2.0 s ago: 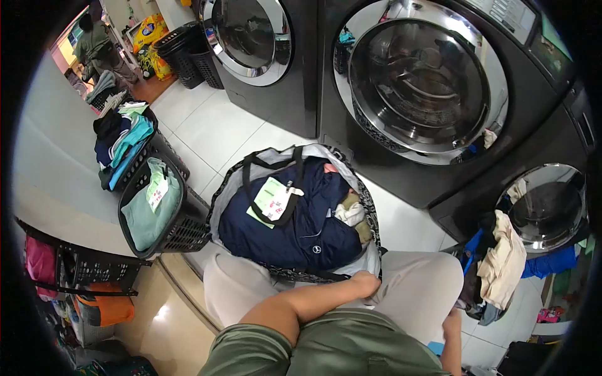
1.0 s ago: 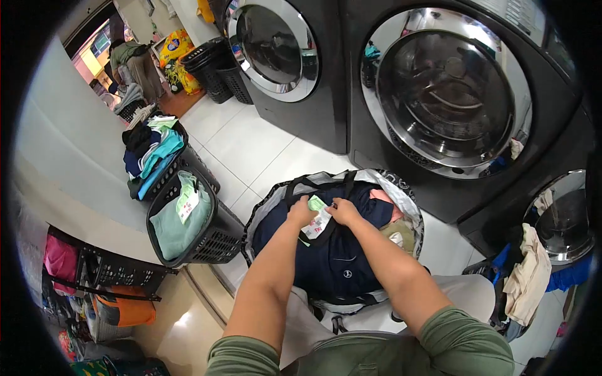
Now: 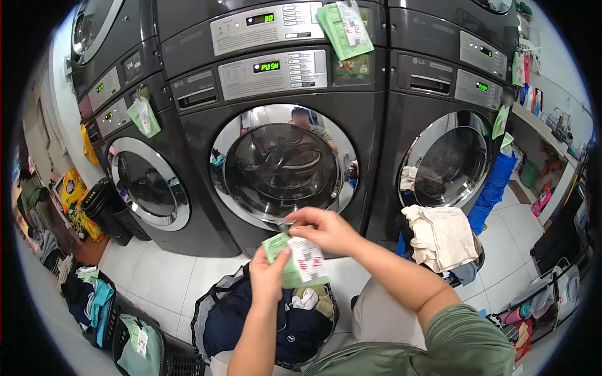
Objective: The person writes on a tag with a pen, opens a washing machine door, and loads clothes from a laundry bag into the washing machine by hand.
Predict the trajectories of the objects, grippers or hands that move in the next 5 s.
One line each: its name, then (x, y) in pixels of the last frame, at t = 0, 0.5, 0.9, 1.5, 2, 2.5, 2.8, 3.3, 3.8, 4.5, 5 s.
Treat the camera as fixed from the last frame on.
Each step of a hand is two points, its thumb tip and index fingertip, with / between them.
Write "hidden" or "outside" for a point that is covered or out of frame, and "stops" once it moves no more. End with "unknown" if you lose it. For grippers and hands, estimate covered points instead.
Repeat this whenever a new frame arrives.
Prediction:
green and white paper tag with clip: (297, 260) (312, 252) (377, 288) (394, 293) (390, 293) (379, 296) (387, 297) (381, 303) stops
black pen: hidden hidden hidden hidden hidden outside (445, 308) (422, 288) (400, 295) stops
left hand: (287, 250)/(282, 241) (308, 260)/(297, 246) (368, 291)/(367, 278) (390, 292)/(387, 281) (383, 297)/(382, 288) (372, 300)/(371, 291) (376, 300)/(375, 289) (372, 307)/(372, 297) (378, 305)/(377, 298) stops
right hand: (294, 232)/(288, 217) (306, 225)/(303, 206) (426, 279)/(423, 267) outside outside outside/(427, 369) (445, 309)/(456, 288) (422, 275)/(411, 291) (379, 289)/(382, 296) (381, 285)/(386, 298) (380, 288)/(388, 300)

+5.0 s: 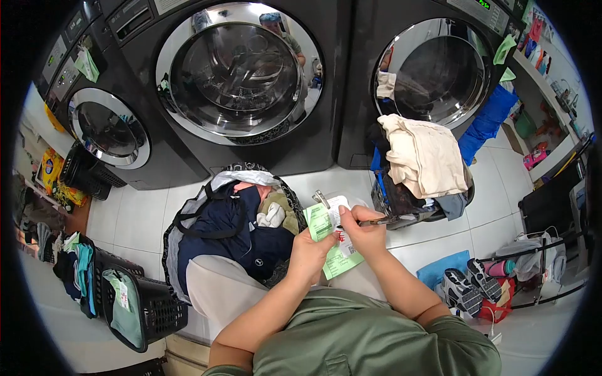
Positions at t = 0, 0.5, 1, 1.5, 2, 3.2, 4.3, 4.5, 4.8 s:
green and white paper tag with clip: (332, 235) (332, 236) (336, 226) outside outside outside stops
black pen: (371, 222) (372, 221) (388, 181) hidden hidden (285, 156) (327, 188) (338, 197) (478, 209)
black patterned laundry bag: (235, 230) (235, 230) (235, 230) (235, 230) (235, 230) (235, 230) (264, 227) (272, 226) (272, 226)
left hand: (339, 235)/(338, 224) (338, 234)/(338, 224) (336, 226)/(333, 214) (292, 199)/(295, 186) (269, 227)/(271, 222) outside (282, 134)/(276, 136) (319, 75)/(301, 72) (315, 104)/(304, 102)
right hand: (341, 210)/(352, 229) (342, 209)/(355, 228) (363, 184)/(356, 181) outside outside (285, 164)/(294, 159) (338, 166)/(338, 164) (342, 199)/(346, 182) (455, 210)/(451, 212)

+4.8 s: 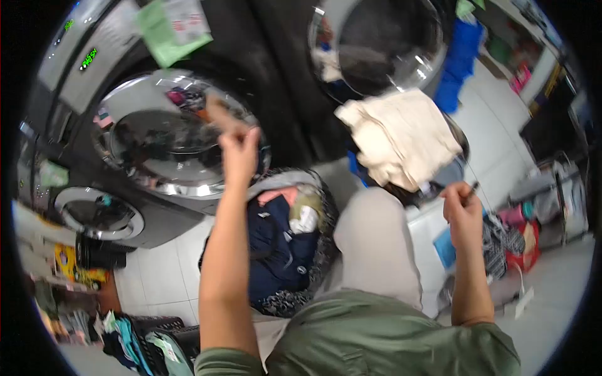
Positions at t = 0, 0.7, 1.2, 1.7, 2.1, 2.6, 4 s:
round washing machine door: (179, 134) (121, 259) (100, 255) stops
navy blue garment: (273, 249) (273, 249) (273, 249) (226, 269) (157, 291) (167, 177) hidden
white garment: hidden hidden hidden (306, 238) (306, 238) (306, 238) (230, 223)
left hand: (253, 132)/(243, 133) (131, 332)/(131, 325) (166, 296)/(161, 293) (222, 258)/(216, 248) (110, 269)/(107, 257) (146, 272)/(147, 268) (145, 266)/(147, 259)
right hand: (442, 200)/(438, 202) (422, 303)/(427, 302) (395, 218)/(399, 212) (266, 248)/(246, 224) (161, 243)/(150, 218) (165, 171)/(172, 160) (174, 197)/(176, 192)

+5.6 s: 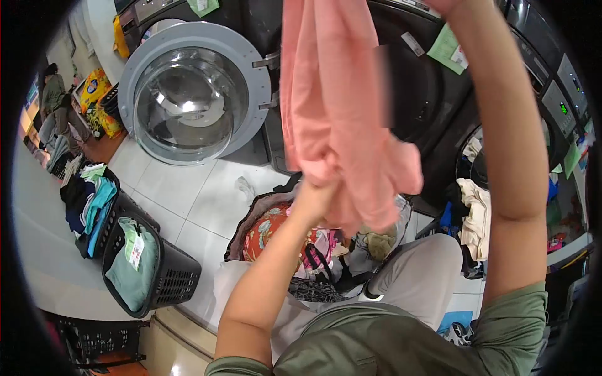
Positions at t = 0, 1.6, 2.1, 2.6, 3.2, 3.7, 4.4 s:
salmon pink garment: (340, 118) (373, 83) (373, 83) (373, 83) hidden hidden hidden
light pink garment: hidden (376, 199) (295, 121) (247, 179) (330, 95) stops
blue-green floral bra: hidden hidden (368, 243) (368, 243) (365, 238) (337, 156) hidden
mauve bra: hidden hidden hidden hidden hidden (370, 229) (361, 245)
left hand: (331, 172)/(327, 157) (237, 165)/(243, 163) (255, 168)/(254, 167) (215, 157)/(225, 137) (228, 163)/(231, 158) (322, 198)/(312, 169) (256, 165)/(255, 161)
right hand: outside (377, 107)/(399, 111) outside (261, 233)/(249, 185) (363, 246)/(375, 232) (345, 138)/(331, 136) (350, 230)/(359, 218)

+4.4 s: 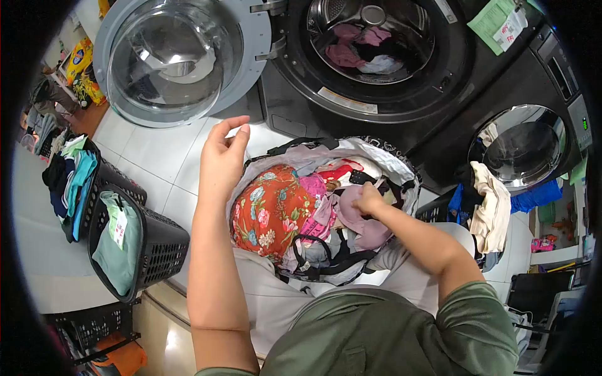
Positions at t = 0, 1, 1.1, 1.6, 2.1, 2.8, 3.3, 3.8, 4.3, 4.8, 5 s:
mauve bra: (362, 218) (322, 28) (301, 15) (272, 56) (247, 94) (314, 6) (349, 67) (325, 87) (313, 162) (395, 14) (372, 69)
black bra: hidden (357, 196) (357, 196) (357, 196) (357, 196) (306, 208) (258, 193) (225, 165) (241, 175) (230, 172) (241, 161)
left hand: (248, 127)/(247, 121) (307, 171)/(284, 137) (304, 149)/(272, 118) (210, 109)/(226, 111) (182, 116)/(218, 85) (288, 167)/(286, 169) (233, 129)/(239, 134) (161, 126)/(169, 123) (207, 119)/(213, 122) (186, 117)/(195, 122) (192, 109)/(210, 100)
right hand: (353, 203)/(364, 189) outside outside outside/(340, 0) (221, 123)/(220, 112) outside (355, 46)/(357, 44) (377, 58)/(368, 55) (282, 157)/(296, 151) (391, 17)/(407, 23) (298, 165)/(283, 114)

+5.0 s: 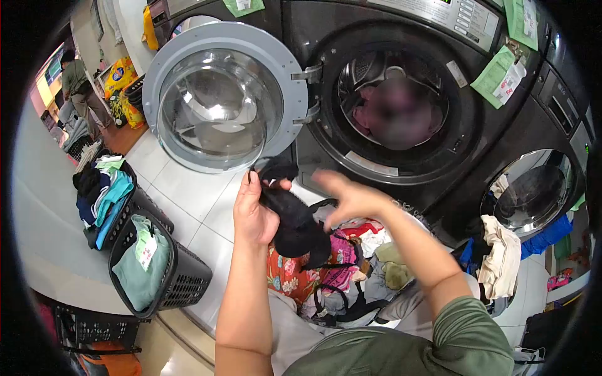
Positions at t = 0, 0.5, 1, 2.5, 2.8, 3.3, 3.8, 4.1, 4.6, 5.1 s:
black bra: (294, 224) (397, 111) (386, 115) (386, 115) (386, 115) (386, 115) (386, 115) (386, 115) (386, 115) hidden
red-orange floral garment: (291, 274) (291, 274) (291, 274) (266, 190) (339, 160) (411, 116) stops
light blue floral garment: hidden hidden hidden (283, 257) (283, 257) (281, 243) (292, 247) (292, 230) (320, 219) (382, 121)
left hand: (250, 173)/(265, 168) (257, 194)/(258, 194) (252, 200)/(252, 201) (237, 191)/(254, 158) (247, 190)/(245, 168) (254, 183)/(258, 178) (289, 183)/(294, 182) (303, 206)/(300, 188) (306, 195)/(297, 184) (291, 185)/(293, 182)
right hand: (328, 224)/(318, 180) (412, 102)/(417, 98) (334, 256)/(336, 254) (293, 218)/(286, 167) (364, 104)/(359, 107) (292, 251)/(293, 239) (297, 240)/(296, 226) (322, 177)/(322, 176) (330, 215)/(321, 187) (303, 239)/(304, 232)

